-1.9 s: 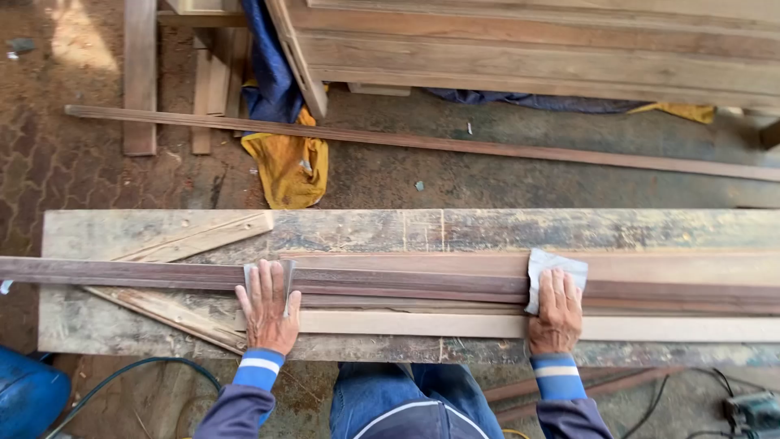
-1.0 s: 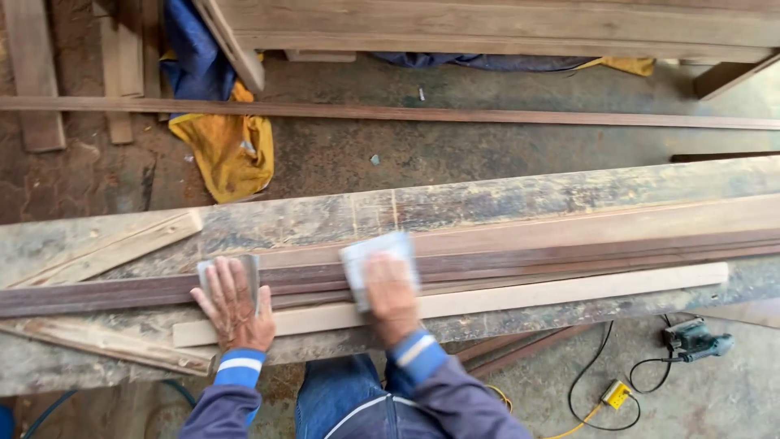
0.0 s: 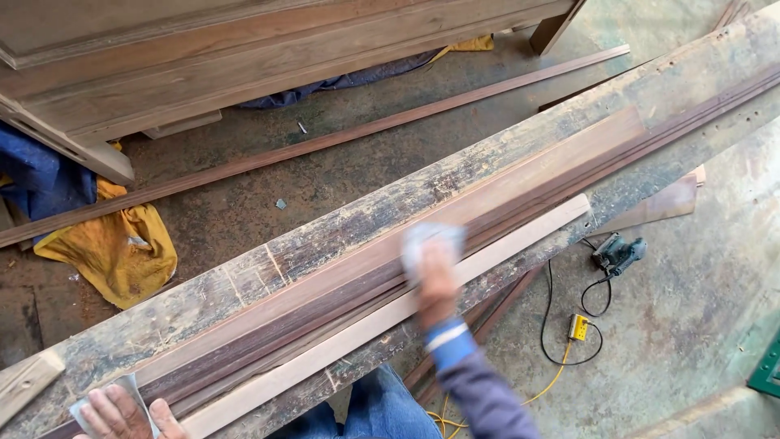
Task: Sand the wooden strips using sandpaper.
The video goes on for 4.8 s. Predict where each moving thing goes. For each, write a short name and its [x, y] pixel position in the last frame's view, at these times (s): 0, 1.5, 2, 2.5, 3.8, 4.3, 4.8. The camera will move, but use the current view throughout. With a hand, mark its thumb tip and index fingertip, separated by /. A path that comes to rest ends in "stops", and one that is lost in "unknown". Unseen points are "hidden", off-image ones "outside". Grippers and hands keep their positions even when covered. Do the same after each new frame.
pale blue sandpaper: [433, 248] [456, 236] [463, 237] [473, 229] [357, 310] [373, 303] [348, 321]
right hand: [416, 260]/[425, 243] [441, 253]/[445, 232] [448, 253]/[455, 233] [457, 250]/[454, 229] [361, 324]/[350, 306] [384, 314]/[369, 300] [360, 323]/[348, 311]

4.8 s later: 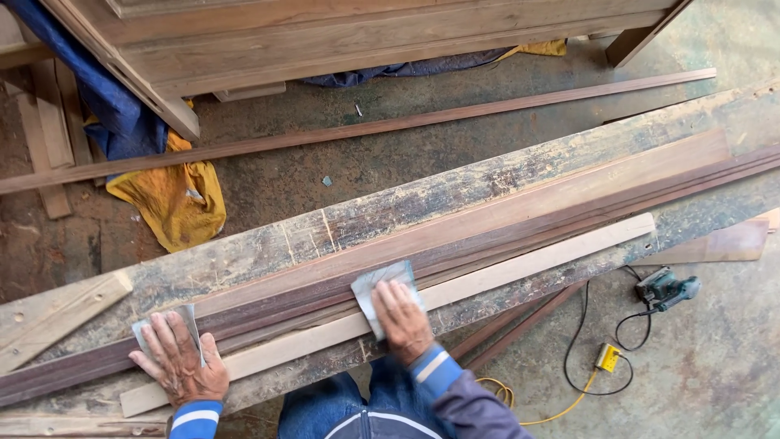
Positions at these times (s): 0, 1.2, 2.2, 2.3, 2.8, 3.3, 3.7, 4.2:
folded grey sandpaper: [167, 328] [163, 321] [134, 334] [139, 331] [140, 331] [102, 315] [103, 335] [96, 333]
pale blue sandpaper: [386, 293] [462, 254] [242, 322] [237, 325] [201, 324] [222, 317] [300, 299] [311, 292]
long dark wooden strip: [362, 278] [363, 273] [360, 284] [365, 279] [356, 279] [330, 294] stops
left hand: [212, 337]/[171, 313] [210, 331]/[169, 308] [146, 358]/[151, 319] [146, 356]/[157, 319] [148, 353]/[161, 316] [135, 328]/[106, 298] [145, 334]/[97, 322] [138, 332]/[91, 322]
right hand: [397, 297]/[389, 283] [465, 267]/[460, 249] [244, 346]/[231, 320] [245, 345]/[227, 321] [212, 336]/[189, 316] [234, 333]/[206, 318] [313, 320]/[286, 308] [330, 319]/[302, 308]

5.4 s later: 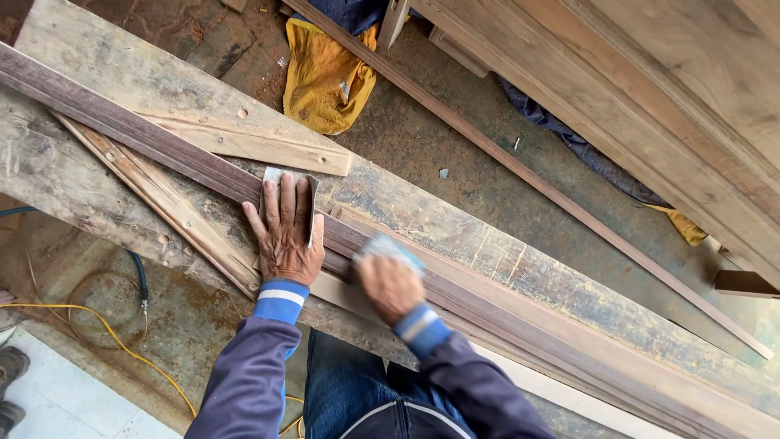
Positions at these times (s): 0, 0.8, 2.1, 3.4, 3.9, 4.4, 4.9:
folded grey sandpaper: [292, 191] [299, 205] stops
pale blue sandpaper: [390, 255] [454, 294] [521, 328] [499, 319] [580, 365] [602, 383] [563, 358]
long dark wooden strip: [500, 321] [512, 331] [511, 324] [515, 329] stops
left hand: [320, 217]/[302, 181] [327, 230]/[312, 196] [325, 230]/[312, 193] [324, 232]/[311, 197] stops
right hand: [376, 270]/[366, 255] [441, 315]/[432, 298] [504, 343]/[506, 331] [479, 334]/[476, 318] [563, 374]/[563, 364] [552, 372]/[553, 361] [548, 367]/[548, 360]

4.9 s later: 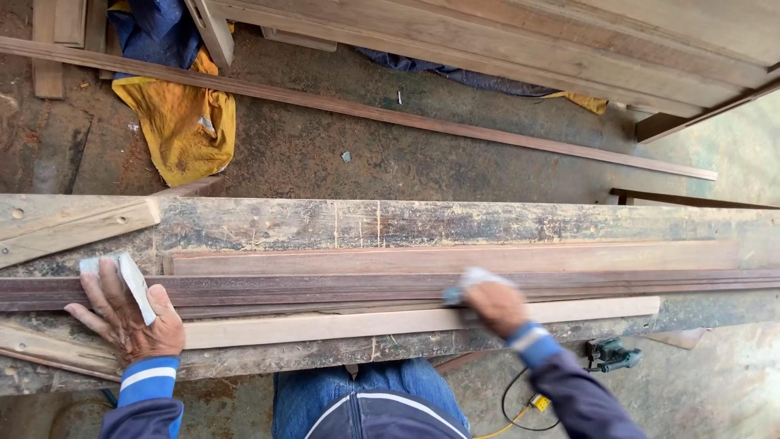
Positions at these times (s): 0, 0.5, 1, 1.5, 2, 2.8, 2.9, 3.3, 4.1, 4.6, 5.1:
folded grey sandpaper: [119, 278] [120, 278] [42, 289] outside outside outside outside outside outside stops
pale blue sandpaper: [475, 284] [404, 284] [483, 292] [158, 278] [57, 306] [150, 284] [85, 280] [232, 280] [153, 280] [92, 272] [86, 279]
long dark wooden strip: [402, 287] [403, 287] [371, 303] [337, 295] [297, 307] [267, 299] [270, 293] [276, 289] [290, 292] [276, 290] [260, 293]
left hand: [159, 287]/[125, 262] [162, 288]/[126, 261] [78, 293]/[40, 264] outside outside outside outside outside outside outside outside
right hand: [467, 298]/[463, 293] [397, 305]/[389, 298] [477, 302]/[485, 287] [180, 306]/[119, 285] [56, 344]/[3, 312] [138, 314]/[130, 305] [75, 310]/[63, 300] [217, 309]/[215, 298] [140, 303]/[136, 297] [75, 300]/[78, 296] [69, 305]/[64, 300]

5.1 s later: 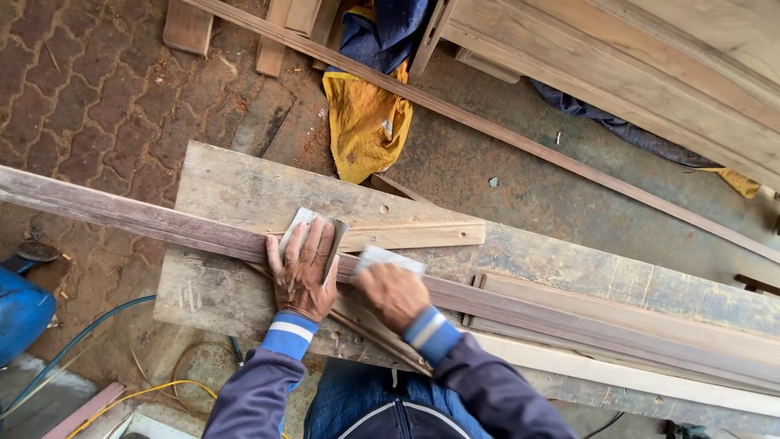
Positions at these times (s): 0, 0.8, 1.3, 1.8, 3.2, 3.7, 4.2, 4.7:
folded grey sandpaper: [313, 237] [315, 232] [312, 231] [308, 226] [312, 234] [240, 195] [246, 194] [248, 193]
pale blue sandpaper: [390, 262] [517, 302] [489, 294] [480, 288] [488, 298] [466, 293] [404, 251] [417, 273]
long dark wooden strip: [629, 334] [649, 340] [658, 343] [658, 340] [631, 344] [612, 339] [603, 337] [667, 349]
left hand: [336, 256]/[330, 225] [335, 257]/[332, 226] [333, 255]/[331, 225] [333, 255]/[331, 224] [335, 255]/[329, 223] [262, 208]/[247, 178] [272, 210]/[262, 183] [274, 212]/[265, 186]
right hand: [375, 281]/[370, 276] [504, 322]/[500, 310] [477, 311]/[474, 303] [464, 305]/[461, 298] [479, 312]/[469, 307] [440, 304]/[449, 304] [380, 270]/[390, 269] [397, 313]/[391, 281]

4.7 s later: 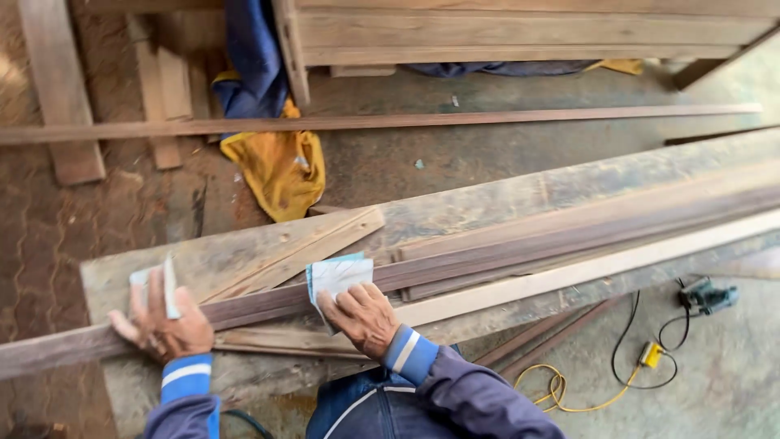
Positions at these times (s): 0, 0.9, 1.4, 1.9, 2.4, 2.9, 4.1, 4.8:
folded grey sandpaper: [154, 285] [311, 277] [538, 251] [511, 258] [471, 257] [413, 264] [406, 262] [405, 262]
pale blue sandpaper: [339, 280] [539, 241] [599, 228] [593, 223] [592, 221] [498, 245] [572, 225] [684, 215]
left hand: [188, 290]/[169, 272] [326, 298]/[328, 263] [525, 267]/[558, 243] [515, 281]/[524, 245] [473, 277]/[495, 239] [439, 278]/[429, 249] [431, 280]/[424, 249] [430, 279]/[420, 250]
right hand: [336, 323]/[317, 299] [533, 263]/[522, 242] [587, 254]/[582, 226] [582, 254]/[575, 225] [583, 248]/[575, 224] [501, 263]/[485, 251] [574, 245]/[559, 227] [649, 221]/[651, 210]

